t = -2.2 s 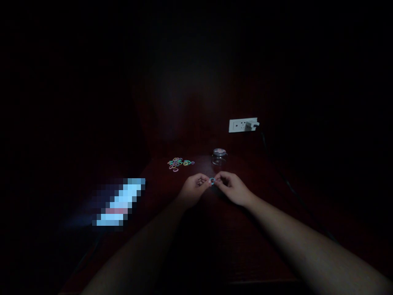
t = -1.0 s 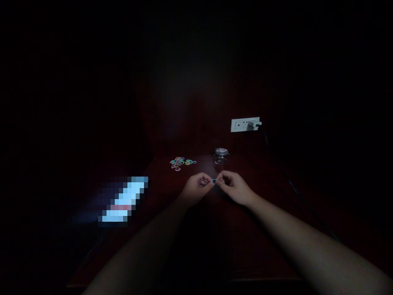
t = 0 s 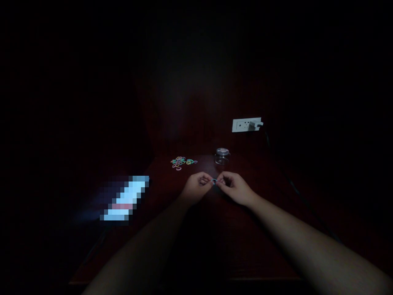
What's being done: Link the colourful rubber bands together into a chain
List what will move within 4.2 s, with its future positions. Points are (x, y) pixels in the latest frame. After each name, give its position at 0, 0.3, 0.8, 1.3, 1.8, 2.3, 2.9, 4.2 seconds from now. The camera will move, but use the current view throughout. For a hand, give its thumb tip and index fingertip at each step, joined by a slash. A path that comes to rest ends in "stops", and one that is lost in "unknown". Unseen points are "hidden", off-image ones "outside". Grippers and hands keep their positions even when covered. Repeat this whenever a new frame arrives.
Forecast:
right hand: (216, 184)/(217, 186) (217, 182)/(217, 185) (217, 180)/(218, 184) (219, 180)/(220, 184) (219, 179)/(217, 177) (216, 181)/(219, 179) (216, 184)/(218, 184) (217, 184)/(218, 184)

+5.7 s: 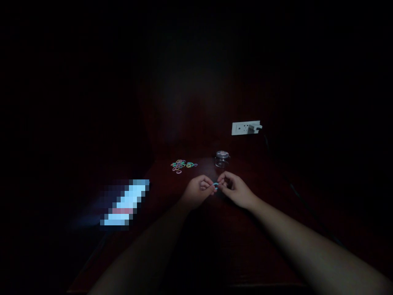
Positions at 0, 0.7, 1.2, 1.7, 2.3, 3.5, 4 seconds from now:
light blue rubber band: (216, 185) (216, 185) (216, 184) (209, 181) (215, 185) stops
left hand: (217, 189)/(213, 187) (215, 188)/(213, 186) (215, 187)/(213, 186) (208, 182)/(206, 182) (215, 184)/(213, 183) (215, 188)/(211, 187) (214, 185)/(210, 183)
right hand: (218, 186)/(218, 184) (221, 181)/(219, 181) (217, 187)/(217, 188) (226, 175)/(224, 175) (218, 187)/(216, 185) (218, 185)/(218, 185) (230, 173)/(227, 172)

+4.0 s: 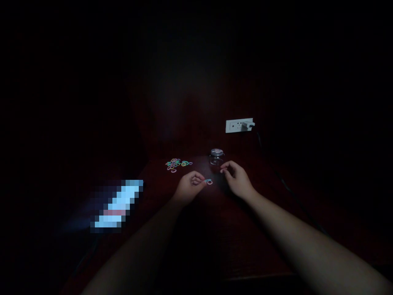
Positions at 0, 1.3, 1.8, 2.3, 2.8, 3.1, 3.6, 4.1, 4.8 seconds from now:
light blue rubber band: (207, 181) (194, 181) (195, 180) (202, 181) (209, 184) (210, 184) (209, 184) (200, 183) (193, 184)
left hand: (209, 183)/(205, 181) (193, 185)/(194, 184) (195, 185)/(197, 182) (202, 182)/(203, 182) (210, 187)/(207, 186) (210, 187)/(207, 186) (208, 186)/(207, 185) (199, 184)/(198, 185) (196, 186)/(196, 178)
right hand: (224, 171)/(221, 169) (221, 190)/(220, 175) (219, 191)/(219, 175) (215, 186)/(212, 177) (211, 186)/(210, 188) (211, 185)/(211, 187) (212, 185)/(212, 187) (215, 182)/(214, 185) (222, 180)/(215, 173)

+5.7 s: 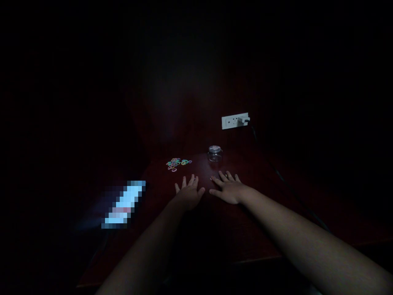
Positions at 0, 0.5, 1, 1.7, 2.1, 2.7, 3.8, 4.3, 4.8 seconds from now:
light blue rubber band: hidden hidden (196, 180) (196, 180) (196, 180) (196, 180) (198, 181) (201, 181) (206, 181)
left hand: (205, 189)/(199, 177) (205, 188)/(200, 177) (191, 174)/(187, 169) (190, 165)/(187, 161) (188, 162)/(187, 162) (185, 162)/(185, 162) (200, 181)/(199, 183) (203, 182)/(202, 183) (206, 183)/(206, 184)
right hand: (208, 191)/(212, 177) (211, 189)/(212, 174) (216, 180)/(216, 164) (233, 163)/(232, 151) (232, 163)/(229, 154) (230, 170)/(226, 172) (229, 175)/(228, 176) (228, 175)/(223, 174) (221, 182)/(211, 181)

